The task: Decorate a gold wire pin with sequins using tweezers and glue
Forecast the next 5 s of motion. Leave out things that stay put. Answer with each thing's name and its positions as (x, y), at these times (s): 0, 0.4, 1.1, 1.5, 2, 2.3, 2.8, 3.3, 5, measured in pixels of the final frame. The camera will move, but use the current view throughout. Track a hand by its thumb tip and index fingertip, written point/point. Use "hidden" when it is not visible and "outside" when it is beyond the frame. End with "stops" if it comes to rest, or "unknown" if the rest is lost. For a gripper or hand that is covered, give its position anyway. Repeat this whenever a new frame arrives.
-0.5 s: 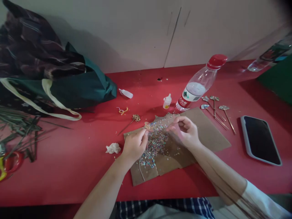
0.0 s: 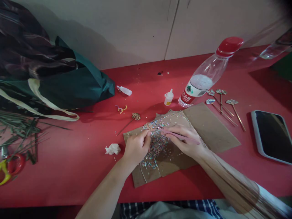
pink tweezers: (179, 135) (182, 135) (176, 135) (176, 135) (176, 135) (176, 134) (176, 134) (186, 124) (176, 127)
left hand: (150, 134)/(150, 143) (150, 134)/(148, 145) (151, 134)/(149, 145) (151, 135)/(150, 145) (151, 135)/(150, 144) (151, 135)/(150, 145) (151, 134)/(148, 145) (150, 134)/(150, 143) (147, 131)/(151, 135)
right hand: (168, 135)/(163, 131) (169, 135)/(166, 133) (168, 136)/(164, 135) (167, 136)/(163, 135) (167, 136)/(164, 135) (167, 136)/(163, 135) (167, 135)/(163, 134) (176, 124)/(174, 125) (171, 126)/(169, 126)

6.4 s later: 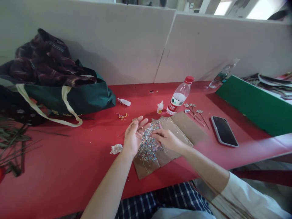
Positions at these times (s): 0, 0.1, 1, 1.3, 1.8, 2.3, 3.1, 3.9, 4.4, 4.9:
gold wire pin: (138, 125) (139, 124) (153, 140) stops
sequin-covered gold hairpin: (193, 117) (193, 117) (194, 113) (173, 129) (151, 132) (151, 133) (152, 133) (152, 131) stops
left hand: (139, 122)/(142, 118) (140, 121)/(143, 119) (148, 130)/(143, 134) (147, 130)/(144, 133) (146, 127)/(149, 130) (148, 130)/(150, 131) (149, 130)/(151, 131) (151, 132)/(151, 128) (145, 128)/(150, 127) (149, 130)/(151, 128)
right hand: (151, 136)/(151, 140) (155, 134)/(154, 138) (199, 115)/(198, 115) (181, 129)/(180, 130) (161, 130)/(159, 132) stops

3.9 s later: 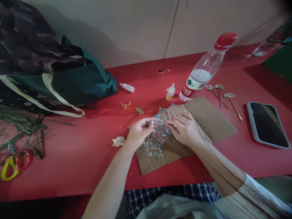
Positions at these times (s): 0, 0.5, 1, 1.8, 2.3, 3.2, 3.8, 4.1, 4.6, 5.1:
sequin-covered gold hairpin: (156, 124) (156, 123) (158, 123) (158, 123) (156, 121) (156, 120) (155, 119) (155, 119) (148, 117) (155, 110)
left hand: (155, 126)/(156, 120) (148, 120)/(155, 119) (152, 123)/(156, 121) (150, 119)/(155, 121) (147, 117)/(153, 117) (161, 125)/(161, 125) (160, 124)/(160, 127) (160, 124)/(159, 126) (151, 118)/(151, 120) (141, 115)/(143, 118)
right hand: (168, 124)/(167, 125) (168, 123)/(166, 123) (168, 123)/(166, 123) (169, 123)/(166, 124) (168, 127)/(165, 127) (163, 135)/(157, 139) (162, 135)/(157, 138) (162, 135)/(156, 138) (164, 127)/(160, 125) (171, 119)/(167, 119)

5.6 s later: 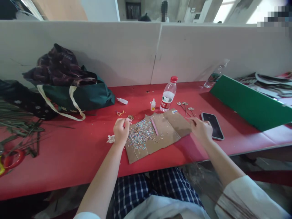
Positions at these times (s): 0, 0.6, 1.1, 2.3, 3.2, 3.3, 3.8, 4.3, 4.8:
sequin-covered gold hairpin: (179, 115) (184, 113) (186, 114) (193, 122) stops
left hand: (128, 119)/(131, 122) (126, 129)/(129, 131) (125, 130)/(128, 133) (126, 137)/(126, 132) (131, 137)/(131, 137) (132, 138)/(132, 139) (123, 134)/(121, 131) (117, 134)/(117, 132) (104, 141)/(92, 134)
right hand: (190, 120)/(189, 119) (186, 117)/(189, 117) (189, 113)/(191, 111) (182, 132)/(179, 128) stops

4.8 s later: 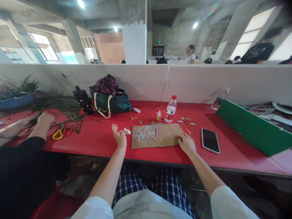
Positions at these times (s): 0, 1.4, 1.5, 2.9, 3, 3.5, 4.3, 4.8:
left hand: (120, 130)/(114, 124) (125, 130)/(117, 123) (123, 130)/(115, 124) (119, 131)/(113, 126) (118, 132)/(107, 128) (130, 133)/(132, 128) (137, 134)/(136, 132) (135, 132)/(134, 131)

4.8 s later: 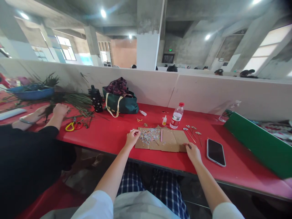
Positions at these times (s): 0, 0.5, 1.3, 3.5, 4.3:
left hand: (141, 133)/(139, 131) (140, 132)/(139, 130) (143, 129)/(143, 131) (144, 136)/(150, 133) (136, 129)/(141, 128)
right hand: (184, 144)/(184, 144) (184, 144)/(184, 144) (179, 143)/(176, 142) (159, 135)/(160, 129) (146, 149)/(144, 148)

